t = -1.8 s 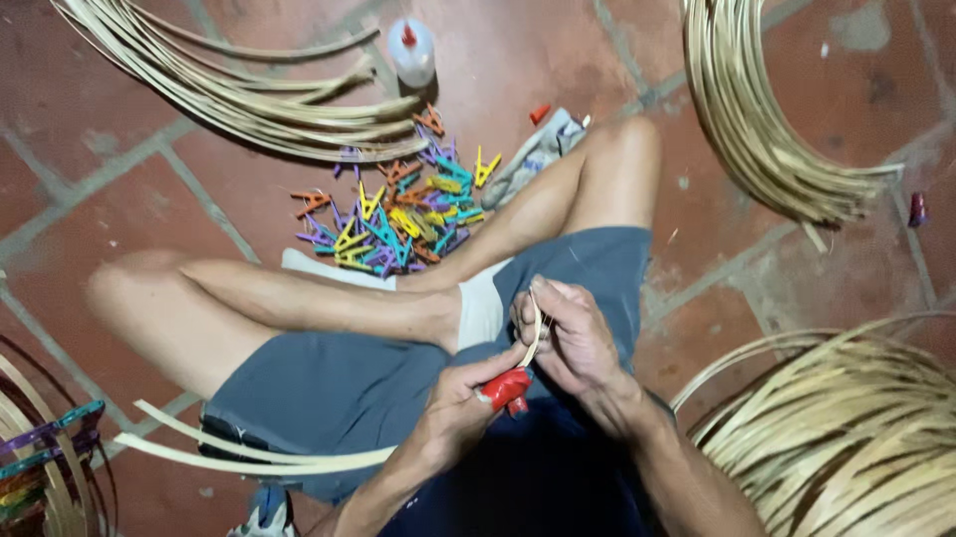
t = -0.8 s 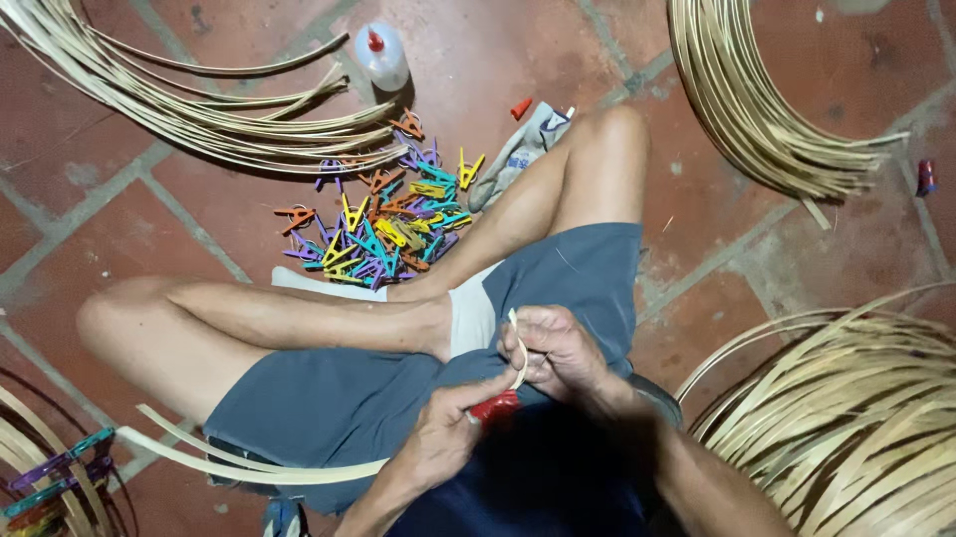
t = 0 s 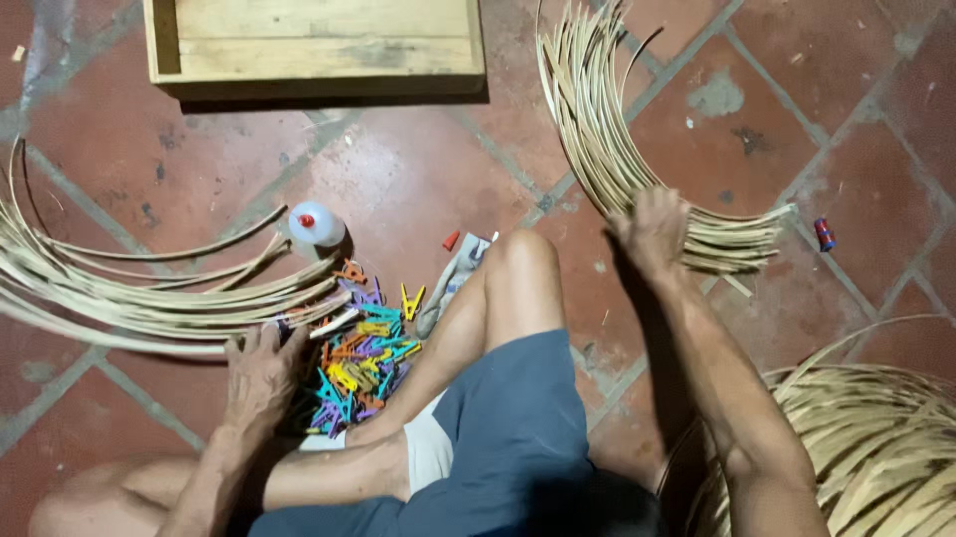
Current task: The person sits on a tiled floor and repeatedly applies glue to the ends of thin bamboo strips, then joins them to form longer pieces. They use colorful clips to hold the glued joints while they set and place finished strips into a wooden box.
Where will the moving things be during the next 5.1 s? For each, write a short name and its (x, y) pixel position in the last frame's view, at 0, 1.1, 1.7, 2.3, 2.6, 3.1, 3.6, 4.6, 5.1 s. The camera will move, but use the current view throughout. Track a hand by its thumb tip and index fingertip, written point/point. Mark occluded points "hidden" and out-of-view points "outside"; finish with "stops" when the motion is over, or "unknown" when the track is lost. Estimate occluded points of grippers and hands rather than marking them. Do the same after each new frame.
pair of thin bamboo strips: (142, 345) (99, 356) (99, 356) (99, 356) (99, 356) (99, 356) (99, 356) hidden hidden
pair of thin bamboo strips: hidden (746, 231) outside outside outside outside outside (93, 353) (93, 353)
pair of thin bamboo strips: hidden hidden hidden hidden hidden hidden hidden (582, 168) (562, 190)
left hand: (283, 351)/(305, 320) (304, 381)/(297, 321) outside outside/(399, 526) outside/(399, 480) (420, 533)/(442, 488) outside/(421, 494) (269, 370)/(274, 319) (282, 372)/(258, 326)
right hand: (612, 218)/(635, 203) (663, 297)/(654, 299) (380, 527)/(371, 510) (432, 409)/(413, 397) (430, 410)/(408, 432) (413, 425)/(420, 460) (428, 423)/(425, 455) (612, 239)/(613, 236) (579, 257)/(583, 257)

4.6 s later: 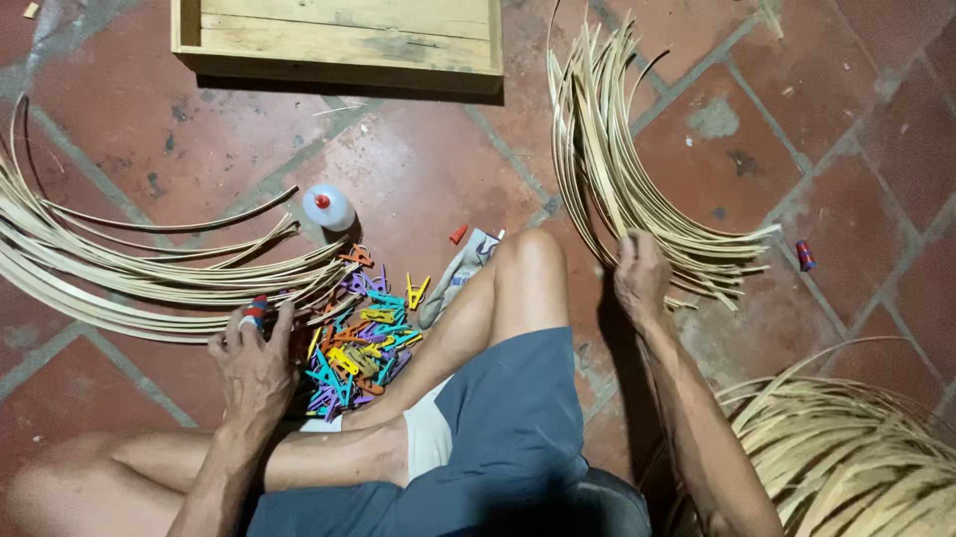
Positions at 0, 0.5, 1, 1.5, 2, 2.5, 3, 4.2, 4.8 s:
pair of thin bamboo strips: (597, 172) (574, 193) (578, 197) (654, 212) outside outside outside (122, 363) (90, 323)
pair of thin bamboo strips: hidden hidden hidden hidden hidden hidden hidden (549, 194) (639, 149)
left hand: (279, 354)/(288, 303) (294, 357)/(274, 309) (291, 358)/(270, 317) (305, 375)/(288, 340) (391, 536)/(396, 494) (410, 498)/(430, 484) (444, 489)/(451, 438) (259, 360)/(280, 320) (284, 368)/(280, 322)
right hand: (623, 241)/(624, 239) (588, 258)/(592, 258) (597, 238)/(593, 241) (603, 312)/(592, 317) (421, 513)/(418, 496) (400, 450)/(382, 425) (454, 380)/(446, 411) (582, 260)/(584, 250) (624, 295)/(611, 298)

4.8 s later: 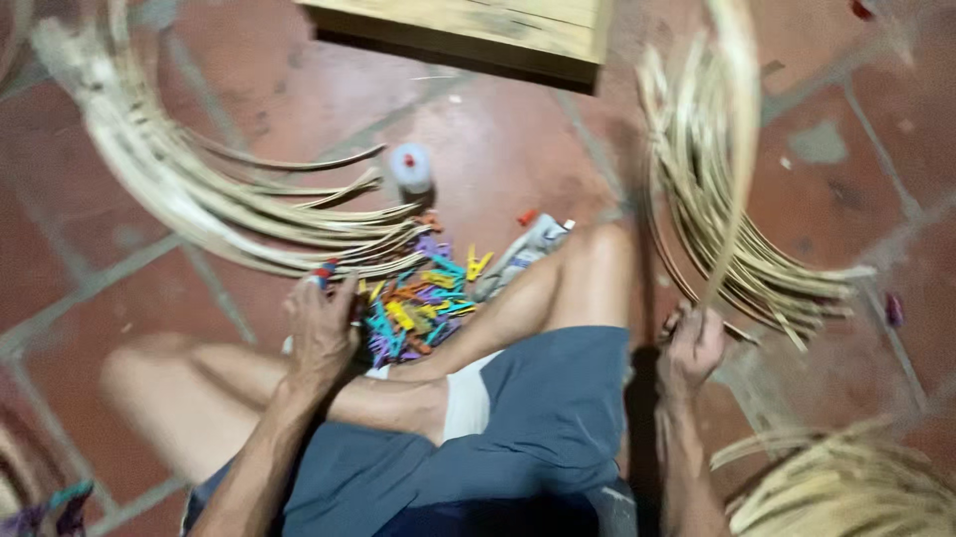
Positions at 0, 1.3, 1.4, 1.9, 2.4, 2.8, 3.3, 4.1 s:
pair of thin bamboo strips: (742, 164) outside outside outside outside (298, 536) (212, 364) (226, 237)
pair of thin bamboo strips: hidden hidden hidden hidden hidden hidden (664, 192) (788, 176)
left hand: (345, 314)/(352, 270) (446, 446)/(472, 425) (453, 442)/(473, 403) (462, 438)/(486, 394) (491, 450)/(507, 413) (495, 455)/(511, 424) (358, 358)/(385, 321) (365, 318)/(374, 267)
right hand: (691, 313)/(676, 313) (531, 338)/(495, 334) (525, 353)/(489, 357) (532, 347)/(502, 371) (496, 357)/(501, 394) (485, 369)/(501, 403) (679, 270)/(684, 261) (693, 309)/(679, 317)

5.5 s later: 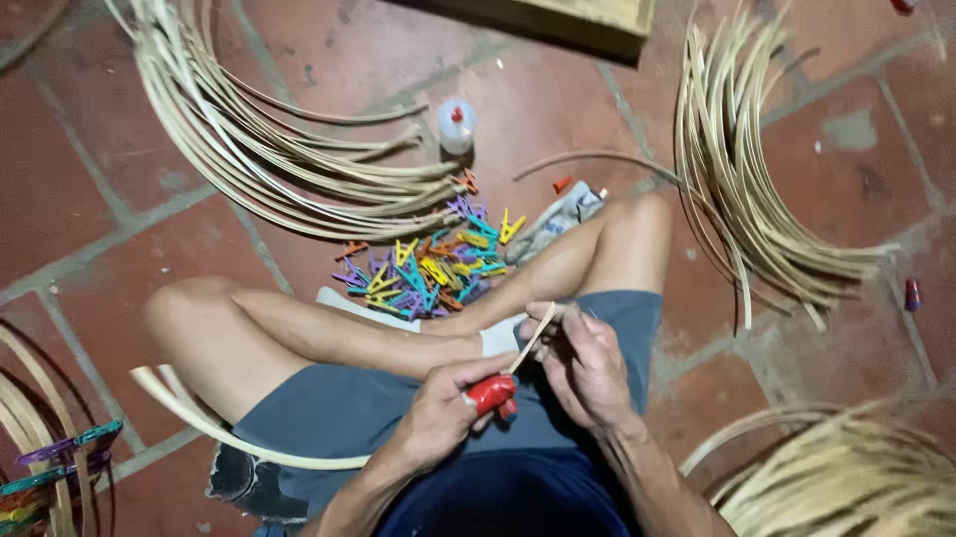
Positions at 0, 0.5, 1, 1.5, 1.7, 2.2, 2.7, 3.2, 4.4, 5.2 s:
pair of thin bamboo strips: (336, 462) (350, 468) (347, 475) (375, 422) (271, 332) (278, 205) (268, 213) hidden hidden hidden
pair of thin bamboo strips: (672, 179) (672, 179) (672, 179) (672, 179) (672, 179) (691, 189) (884, 143) (684, 155) (309, 500) (346, 490)
left hand: (505, 389)/(522, 359) (517, 410)/(534, 368) (495, 404)/(517, 368) (487, 397)/(513, 354) (427, 323)/(448, 284) (380, 258)/(395, 235) (382, 279)/(389, 230) (425, 341)/(428, 305) (467, 396)/(483, 380) (490, 429)/(496, 374)
right hand: (574, 309)/(537, 312) (529, 309)/(528, 339) (545, 310)/(525, 339) (551, 306)/(530, 330) (681, 229)/(690, 218) (722, 261)/(737, 243) (830, 306)/(791, 298) (606, 329)/(604, 318) (510, 292)/(489, 303) (508, 321)/(499, 355)

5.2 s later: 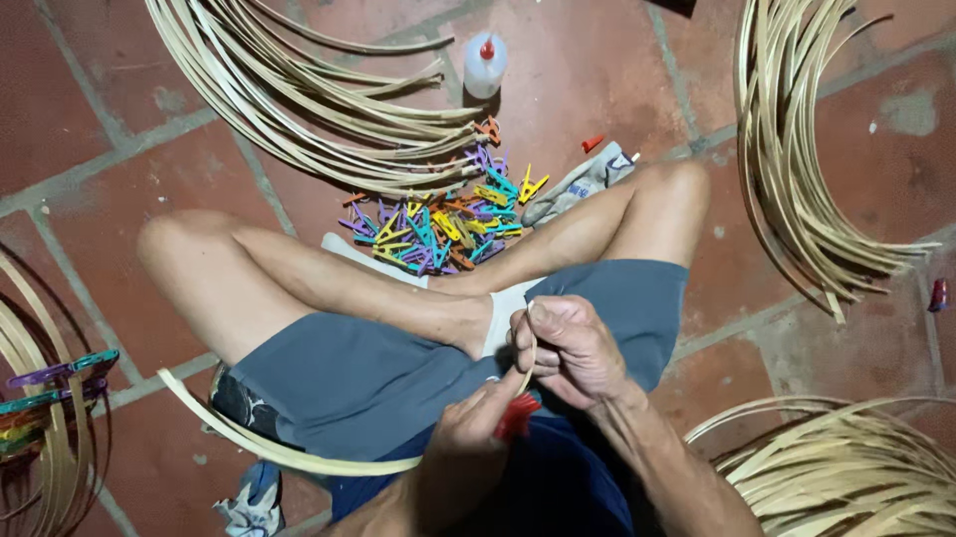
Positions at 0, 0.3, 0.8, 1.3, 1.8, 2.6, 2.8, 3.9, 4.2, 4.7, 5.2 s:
pair of thin bamboo strips: (358, 468) (351, 471) (317, 403) (289, 159) (291, 146) hidden hidden hidden hidden hidden hidden
small bunch of thin bamboo strips: hidden hidden hidden (777, 132) (797, 116) (747, 160) (263, 408) (327, 448) (331, 433) (313, 436) (330, 433)
left hand: (507, 416)/(520, 360) (513, 426)/(528, 370) (472, 411)/(506, 354) (396, 207)/(411, 181) (401, 234)/(425, 174) (487, 389)/(490, 353) (490, 420)/(464, 391) (483, 349)/(498, 314) (480, 357)/(501, 328) (458, 364)/(484, 351) (445, 376)/(462, 330)
right hand: (539, 306)/(526, 341) (526, 327)/(527, 361) (558, 325)/(532, 346) (766, 215)/(789, 201) (772, 191)/(765, 199) (664, 255)/(666, 246) (491, 352)/(490, 340) (527, 283)/(502, 275) (527, 286)/(506, 275) (524, 290)/(510, 276) (504, 297)/(476, 309)

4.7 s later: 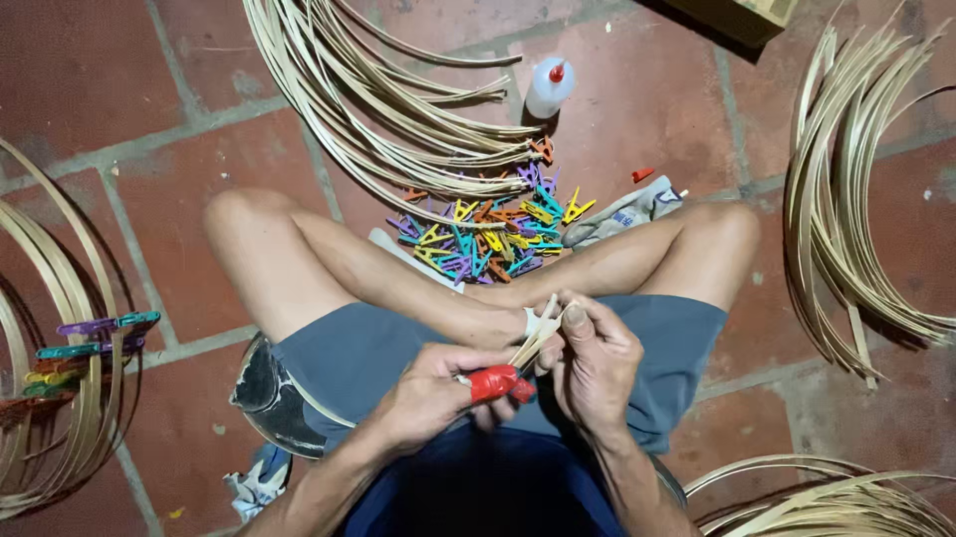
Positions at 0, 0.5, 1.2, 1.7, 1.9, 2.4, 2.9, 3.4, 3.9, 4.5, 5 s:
small bunch of thin bamboo strips: (366, 433) (382, 431) (382, 430) (336, 412) (305, 247) (344, 159) (334, 143) hidden hidden hidden hidden
small bunch of thin bamboo strips: hidden hidden hidden hidden hidden (818, 204) (839, 186) outside (309, 399) (354, 426) (378, 444)
left hand: (505, 379)/(529, 369) (489, 389)/(514, 347) (516, 419)/(518, 409) (442, 397)/(462, 353) (421, 266)/(446, 230) (449, 212)/(460, 179) (447, 224)/(461, 177) (463, 218)/(465, 178) (480, 443)/(485, 405) (513, 389)/(526, 397) (546, 389)/(563, 353)
right hand: (578, 315)/(564, 298) (556, 318)/(525, 325) (548, 338)/(541, 373) (551, 332)/(529, 337) (786, 275)/(795, 261) (818, 274)/(822, 287) (817, 254)/(805, 257) (767, 378)/(740, 358) (522, 392)/(522, 382) (553, 351)/(555, 322) (618, 314)/(584, 321)

